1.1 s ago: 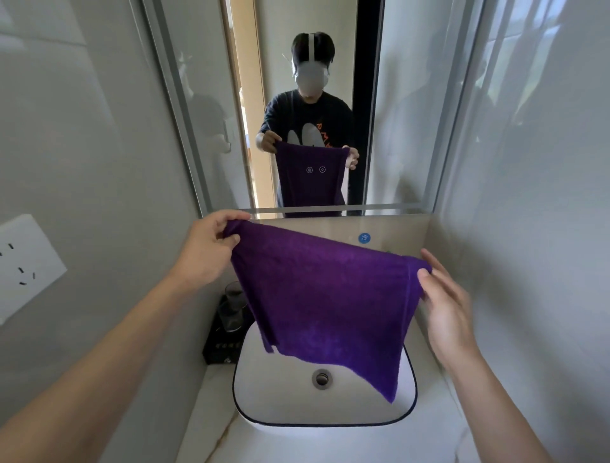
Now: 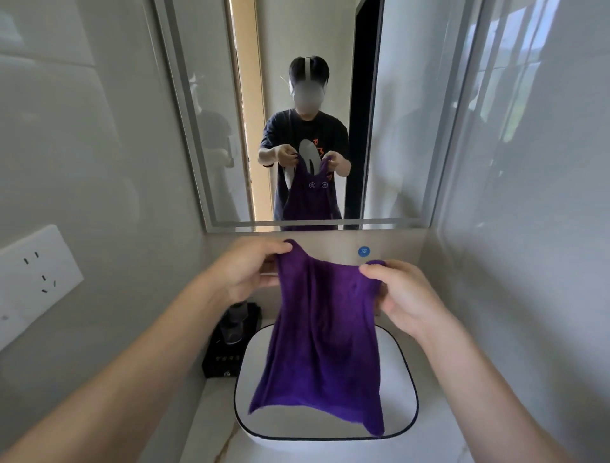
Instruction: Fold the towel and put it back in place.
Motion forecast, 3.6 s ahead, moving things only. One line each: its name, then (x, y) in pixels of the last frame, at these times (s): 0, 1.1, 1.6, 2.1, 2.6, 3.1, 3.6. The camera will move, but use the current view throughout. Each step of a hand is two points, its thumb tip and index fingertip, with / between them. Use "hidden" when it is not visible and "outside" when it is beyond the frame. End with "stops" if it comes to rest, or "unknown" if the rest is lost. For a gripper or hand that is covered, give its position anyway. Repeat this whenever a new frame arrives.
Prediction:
purple towel: (324, 334) (293, 317) (298, 351) (288, 358) (213, 409) (197, 350) (209, 427)
left hand: (290, 250)/(296, 250) (281, 215)/(284, 205) (276, 278)/(306, 303) (274, 381)/(271, 325) (194, 388)/(188, 383) (169, 343)/(181, 325) (191, 460)/(198, 450)
right hand: (360, 272)/(360, 271) (309, 335)/(304, 309) (317, 307)/(306, 287) (295, 346)/(296, 343) (231, 390)/(223, 374) (219, 331)/(210, 317) outside

